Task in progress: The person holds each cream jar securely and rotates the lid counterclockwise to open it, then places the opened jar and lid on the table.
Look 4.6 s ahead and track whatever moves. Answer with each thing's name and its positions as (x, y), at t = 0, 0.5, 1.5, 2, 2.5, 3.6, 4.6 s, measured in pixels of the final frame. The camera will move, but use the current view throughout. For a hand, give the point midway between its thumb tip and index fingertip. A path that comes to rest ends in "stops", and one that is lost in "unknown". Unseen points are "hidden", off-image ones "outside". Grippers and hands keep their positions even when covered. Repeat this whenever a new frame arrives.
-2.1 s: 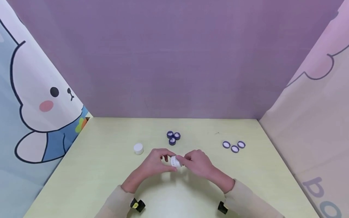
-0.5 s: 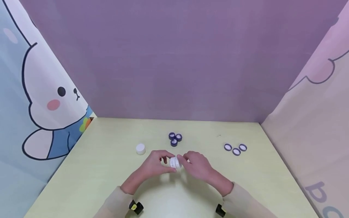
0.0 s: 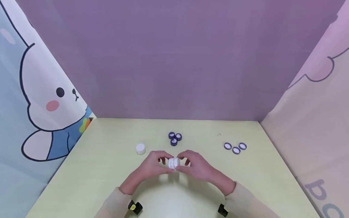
round white jar lid: (177, 163) (178, 162) (177, 163) (178, 161) (178, 161) (199, 162) (218, 152)
right hand: (175, 163) (177, 161) (178, 165) (175, 165) (176, 161) (199, 165) (218, 154)

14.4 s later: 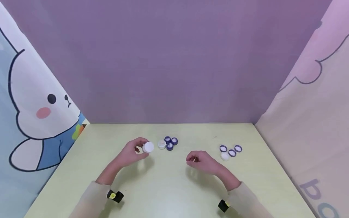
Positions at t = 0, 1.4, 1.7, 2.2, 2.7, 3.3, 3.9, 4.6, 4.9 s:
small white cream jar with lid: (148, 147) (173, 157) (173, 158) (172, 163) (172, 163) (173, 166) (174, 164) stops
left hand: (148, 149) (173, 159) (174, 161) (173, 166) (173, 168) (174, 170) (175, 169) (177, 170) (178, 167)
right hand: (185, 163) (178, 156) (177, 159) (173, 164) (173, 165) stops

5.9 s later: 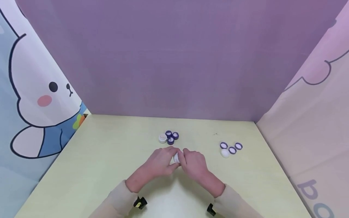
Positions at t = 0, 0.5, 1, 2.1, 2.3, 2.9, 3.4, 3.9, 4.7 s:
left hand: (179, 159) (180, 165) (179, 168) (178, 159) (177, 159) (176, 161) (176, 163) (175, 166) (175, 167)
right hand: (181, 156) (182, 159) (181, 162) (175, 156) (176, 156) (178, 157) (179, 162) (176, 164) (177, 166)

